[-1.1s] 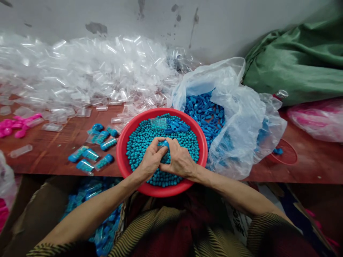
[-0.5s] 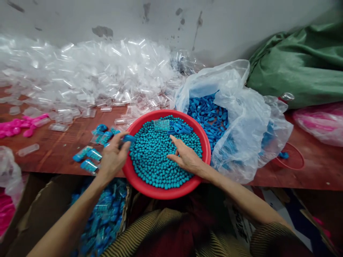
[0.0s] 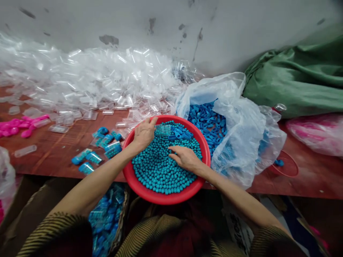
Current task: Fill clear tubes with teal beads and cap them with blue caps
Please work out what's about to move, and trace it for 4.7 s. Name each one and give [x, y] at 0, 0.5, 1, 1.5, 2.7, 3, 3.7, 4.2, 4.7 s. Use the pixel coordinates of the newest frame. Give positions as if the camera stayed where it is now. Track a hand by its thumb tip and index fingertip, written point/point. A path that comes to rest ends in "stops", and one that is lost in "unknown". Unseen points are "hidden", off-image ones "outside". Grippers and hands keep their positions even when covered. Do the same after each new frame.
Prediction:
clear plastic tube: [162, 131] [163, 139] [175, 147] [169, 148] [178, 150] [175, 151] [161, 157] [167, 158] [170, 157]
blue plastic cap: hidden hidden hidden hidden hidden hidden [181, 145] [170, 154] [171, 151]
left hand: [155, 128]/[155, 121] [160, 135]/[160, 128] [177, 152]/[176, 148] [172, 149]/[169, 145] [183, 152]/[179, 151] [179, 146]/[177, 147] [165, 154]/[163, 152] [172, 156]/[169, 152] [173, 159]/[172, 146]
right hand: [170, 155]/[167, 148] [177, 152]/[173, 146] [183, 144]/[179, 140] [174, 134]/[174, 133] [192, 146]/[187, 139] [191, 146]/[187, 145] [183, 153]/[180, 154] [175, 157]/[171, 156] [175, 152]/[176, 156]

